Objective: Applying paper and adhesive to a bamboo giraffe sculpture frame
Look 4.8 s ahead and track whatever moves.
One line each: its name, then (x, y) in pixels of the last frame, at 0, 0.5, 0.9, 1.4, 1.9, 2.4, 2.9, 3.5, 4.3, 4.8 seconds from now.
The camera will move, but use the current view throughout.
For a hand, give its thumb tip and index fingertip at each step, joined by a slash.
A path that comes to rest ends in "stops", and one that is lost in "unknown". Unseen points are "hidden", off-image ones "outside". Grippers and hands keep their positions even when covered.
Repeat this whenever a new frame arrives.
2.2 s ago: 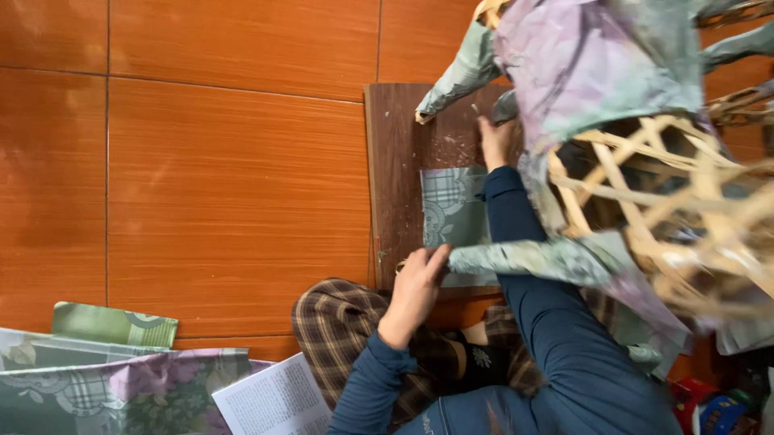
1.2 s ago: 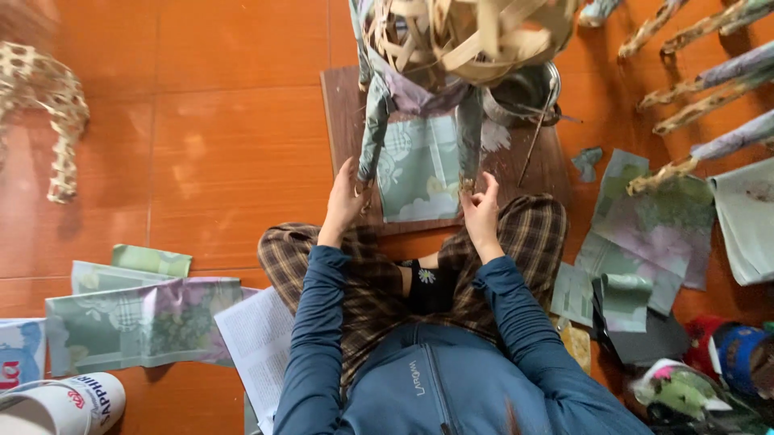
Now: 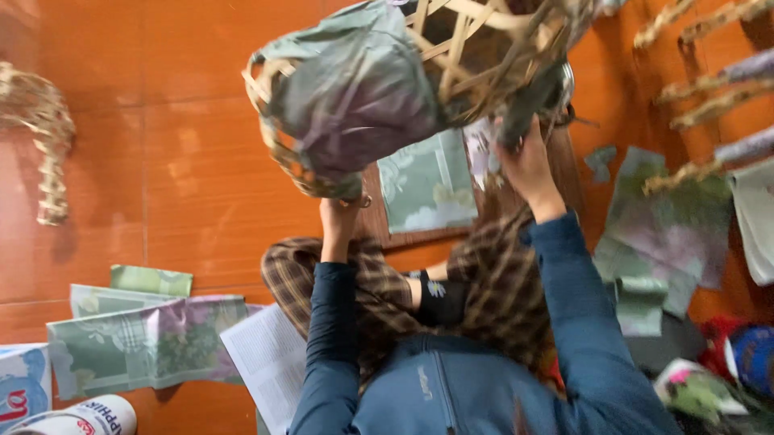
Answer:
bamboo giraffe frame partly covered in green and purple paper: (411, 73) (397, 85) (410, 65) stops
small flat green patterned paper piece: (587, 279) (587, 279) (587, 279) (587, 279) (584, 256) (449, 216) (418, 193) (420, 185) (410, 185) (414, 187)
thin wooden glue brush: (546, 124) (546, 124) (546, 124) (546, 124) (546, 124) (546, 124) (549, 111) (550, 73) (460, 157) (406, 208)
left hand: (369, 194)/(353, 181) (374, 198)/(367, 191) (366, 210)/(355, 196) (389, 223)/(383, 209) (387, 222)/(383, 210) (448, 249)/(449, 219) (410, 210)/(403, 198) (399, 196)/(401, 199) (414, 207)/(409, 200) (400, 192)/(412, 196)
right hand: (485, 141)/(500, 121) (492, 136)/(515, 101) (553, 187)/(558, 177) (619, 258)/(627, 259) (552, 262)/(570, 257) (447, 228)/(440, 222) (520, 147)/(533, 154) (566, 97)/(565, 91) (509, 244)/(503, 229) (441, 237)/(430, 221)

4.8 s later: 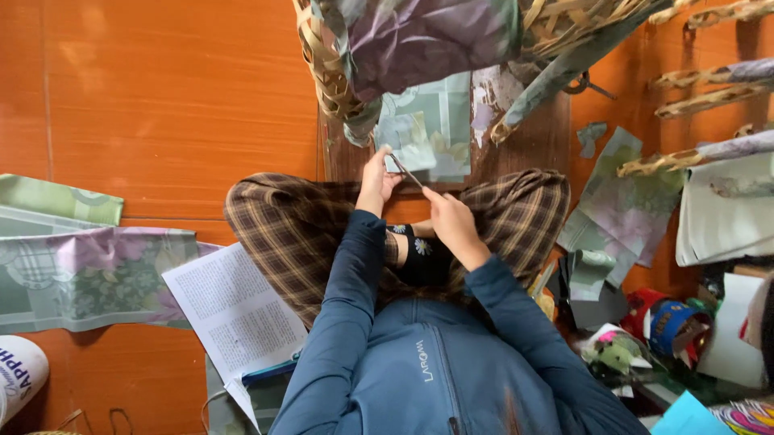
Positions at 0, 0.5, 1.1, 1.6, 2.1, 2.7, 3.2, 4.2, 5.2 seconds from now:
small flat green patterned paper piece: (408, 145) (414, 147) (412, 142) (414, 136) (412, 139) (430, 148) (550, 136) (561, 1) (564, 16)
thin wooden glue brush: (408, 173) (440, 184) (437, 150) (430, 188) (437, 145) (562, 106) (541, 53) stops
left hand: (382, 144)/(393, 149) (395, 153)/(393, 151) (390, 155)/(386, 156) (387, 148)/(386, 152) (387, 150)/(382, 152) (390, 171)/(400, 154) (459, 152)/(468, 145) outside (511, 1)/outside
right hand: (434, 205)/(423, 186) (466, 211)/(454, 199) (449, 175)/(438, 160) (456, 212)/(444, 201) (461, 182)/(454, 169) (551, 163)/(557, 150) (489, 163)/(498, 118) (528, 17)/(525, 3) (538, 38)/(527, 36)

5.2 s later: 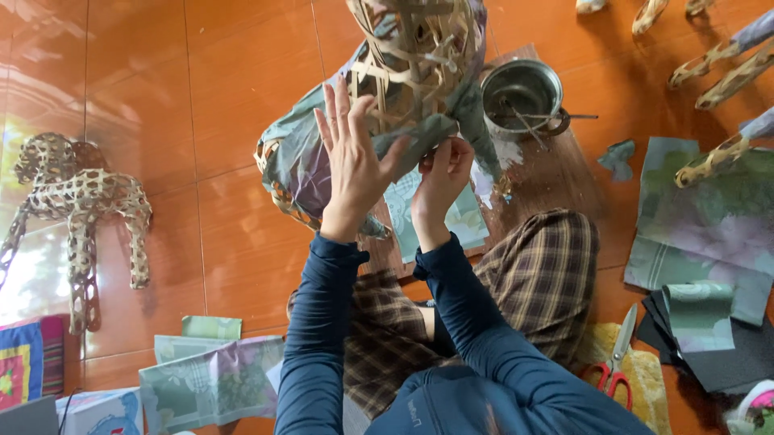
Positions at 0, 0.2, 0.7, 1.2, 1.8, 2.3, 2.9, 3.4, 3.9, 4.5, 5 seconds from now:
bamboo giraffe frame partly covered in green and purple paper: (375, 109) (375, 109) (375, 109) (375, 109) (375, 109) (375, 109) (375, 109) (375, 109) (385, 117) (382, 116) (355, 120)
small flat green patterned paper piece: (420, 139) (415, 143) (412, 139) (414, 147) (412, 143) (409, 140) (411, 138) (401, 142) (418, 142) (410, 149) (339, 176)
left hand: (407, 133)/(371, 95) (407, 132)/(368, 86) (394, 120)/(375, 94) (383, 114)/(373, 101) (383, 115)/(373, 101) (377, 114)/(366, 98) (378, 113)/(368, 102) (375, 113)/(365, 99) (378, 132)/(369, 106) (466, 227)/(448, 185) (420, 254)/(390, 222)
right hand: (448, 142)/(442, 143) (454, 134)/(442, 137) (411, 169)/(401, 174) (439, 153)/(423, 153) (415, 161)/(419, 147) (408, 160)/(406, 157) (438, 120)/(429, 109) (451, 138)/(431, 140) (460, 157)/(496, 103) (451, 201)/(459, 169) (430, 186)/(429, 150)

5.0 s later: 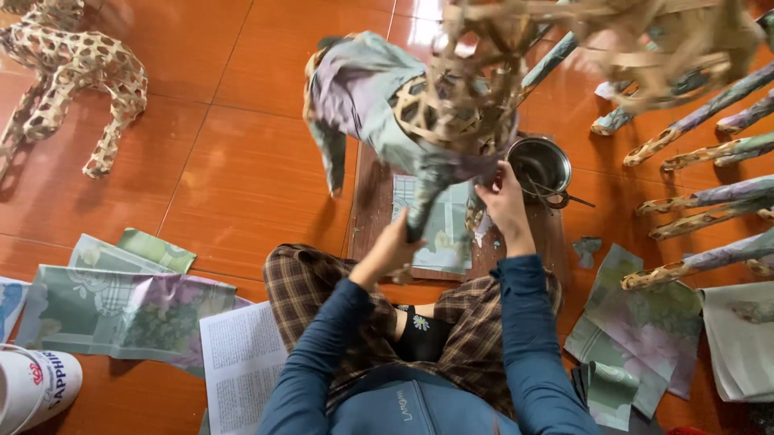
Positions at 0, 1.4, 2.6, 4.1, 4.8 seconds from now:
bamboo giraffe frame partly covered in green and purple paper: (417, 115) (450, 128) (368, 147) (351, 150) (440, 122)
small flat green patterned paper piece: (397, 147) hidden (377, 180) (352, 184) hidden
left hand: (434, 242)/(417, 207) (400, 210)/(392, 184) (375, 218)/(358, 223) (338, 255)/(339, 247) (365, 213)/(366, 194)
right hand: (469, 186)/(481, 157) (462, 204)/(472, 194) (450, 185)/(459, 161) (464, 201)/(469, 175) (497, 203)/(495, 187)

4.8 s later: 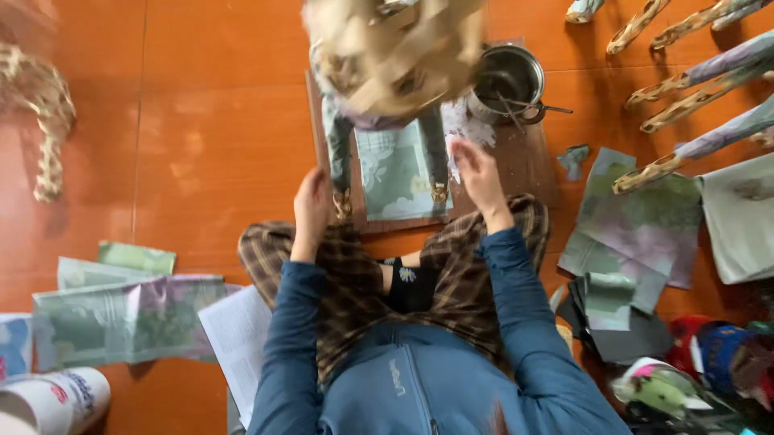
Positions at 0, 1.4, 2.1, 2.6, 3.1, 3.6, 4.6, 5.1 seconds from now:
bamboo giraffe frame partly covered in green and purple paper: (381, 79) (391, 77) (390, 71) (390, 71) (399, 54) outside outside outside
left hand: (326, 187)/(323, 167) (362, 135)/(343, 102) (356, 176)/(327, 138) (351, 219)/(339, 196) (363, 217)/(355, 195) (336, 200)/(320, 183) (358, 216)/(354, 205) (360, 215)/(357, 205)
right hand: (454, 155)/(450, 139) (420, 123)/(428, 91) (432, 161)/(455, 103) (451, 179)/(455, 134) (442, 180)/(443, 149) (461, 133)/(480, 112) (503, 19)/(534, 2) (506, 11)/outside

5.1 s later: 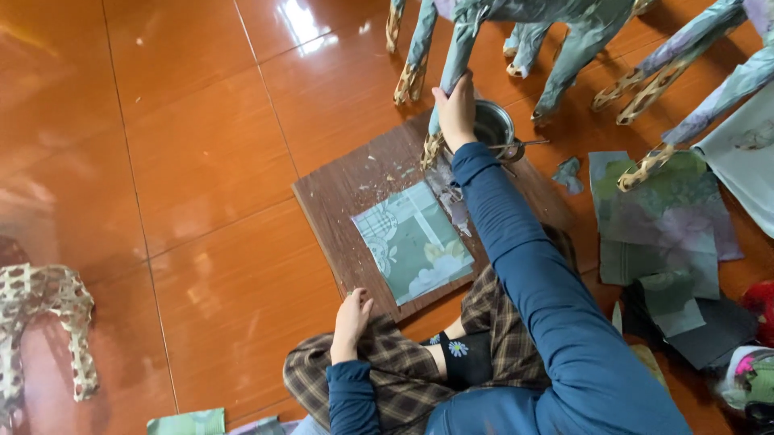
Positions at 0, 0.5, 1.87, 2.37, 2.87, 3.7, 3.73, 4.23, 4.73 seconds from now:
bamboo giraffe frame partly covered in green and purple paper: (520, 12) (425, 115) stops
bare woven bamboo giraffe frame: (36, 292) (36, 292) hidden (11, 360) (215, 318) (234, 338) stops
curled green patterned paper piece: (672, 302) (672, 302) (672, 302) (672, 302) (672, 302) (672, 302) (672, 302) (670, 312) (637, 345)
right hand: (436, 88)/(464, 67) (430, 240)/(429, 232) (307, 323)/(288, 317) (311, 332)/(293, 325) (388, 307)/(383, 303) (602, 305)/(618, 297) (597, 303)/(614, 292) (630, 302)/(636, 292) (641, 315)/(641, 314)

